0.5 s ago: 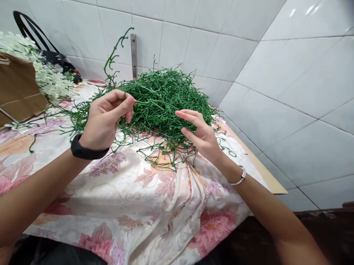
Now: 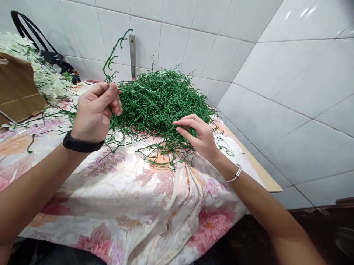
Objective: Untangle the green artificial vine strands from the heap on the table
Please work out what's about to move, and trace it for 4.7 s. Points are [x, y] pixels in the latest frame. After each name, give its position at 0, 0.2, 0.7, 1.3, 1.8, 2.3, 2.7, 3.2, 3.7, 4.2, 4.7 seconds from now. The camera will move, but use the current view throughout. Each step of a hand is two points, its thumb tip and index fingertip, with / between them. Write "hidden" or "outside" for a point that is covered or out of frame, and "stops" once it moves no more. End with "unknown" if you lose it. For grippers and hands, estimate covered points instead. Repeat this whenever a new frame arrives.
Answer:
single green vine strand: [148, 107] [148, 107] [151, 102] [155, 110] [166, 104] [176, 107] [169, 121] [172, 136] [170, 151] [167, 145] [174, 135]
left hand: [120, 85]/[120, 91] [114, 80]/[117, 86] [109, 76]/[111, 87] [128, 92]/[124, 98] [132, 96]/[128, 102] [149, 126]/[148, 124] [151, 130]/[144, 132] [161, 137]/[166, 129] [170, 151]/[173, 152] [163, 142]/[160, 146] [163, 137]/[162, 139]
right hand: [180, 129]/[174, 124] [182, 127]/[177, 122] [193, 118]/[192, 112] [184, 125]/[183, 125] [210, 111]/[206, 111] [212, 110]/[209, 110] [192, 122]/[190, 120] [187, 131]/[185, 133] [186, 140]/[183, 138] [178, 143]/[177, 143] [190, 124]/[190, 122]

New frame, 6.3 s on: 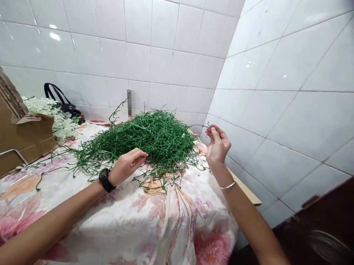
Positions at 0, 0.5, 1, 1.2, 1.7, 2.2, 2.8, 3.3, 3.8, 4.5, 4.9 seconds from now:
single green vine strand: [188, 129] [180, 106] [159, 105] [160, 108] hidden hidden hidden hidden hidden hidden hidden
tangled bunch of green vines: [112, 131] [112, 131] hidden hidden hidden hidden hidden hidden [124, 119] [118, 108] [107, 94]
left hand: [145, 158]/[148, 157] [151, 169]/[154, 170] [151, 171]/[153, 171] [152, 173]/[152, 174] [153, 183]/[153, 184] [159, 191]/[155, 183] [156, 186]/[155, 180] [158, 186]/[154, 179] [152, 173]/[150, 172] [113, 127]/[108, 119] [99, 105]/[97, 101]
right hand: [213, 128]/[212, 126] [205, 107]/[205, 107] [170, 97]/[171, 98] [168, 105]/[169, 106] [168, 115]/[169, 115] [164, 112]/[165, 112] [161, 110]/[159, 101] [145, 132]/[141, 126] [142, 106]/[143, 110] [124, 50]/[132, 60] [145, 40]/[146, 47]

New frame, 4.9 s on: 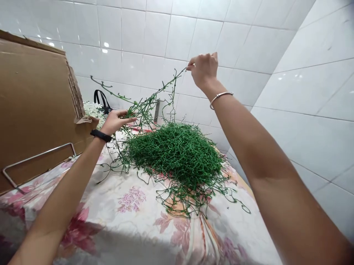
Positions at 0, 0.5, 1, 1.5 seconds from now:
tangled bunch of green vines: [145, 109] [150, 101] [145, 111] [138, 117]
left hand: [138, 119]/[135, 114] [139, 108]/[136, 106] [129, 101]/[127, 101] [134, 99]/[132, 101]
right hand: [189, 64]/[188, 69] [204, 66]/[202, 68] [194, 94]/[196, 94] [159, 106]/[157, 94]

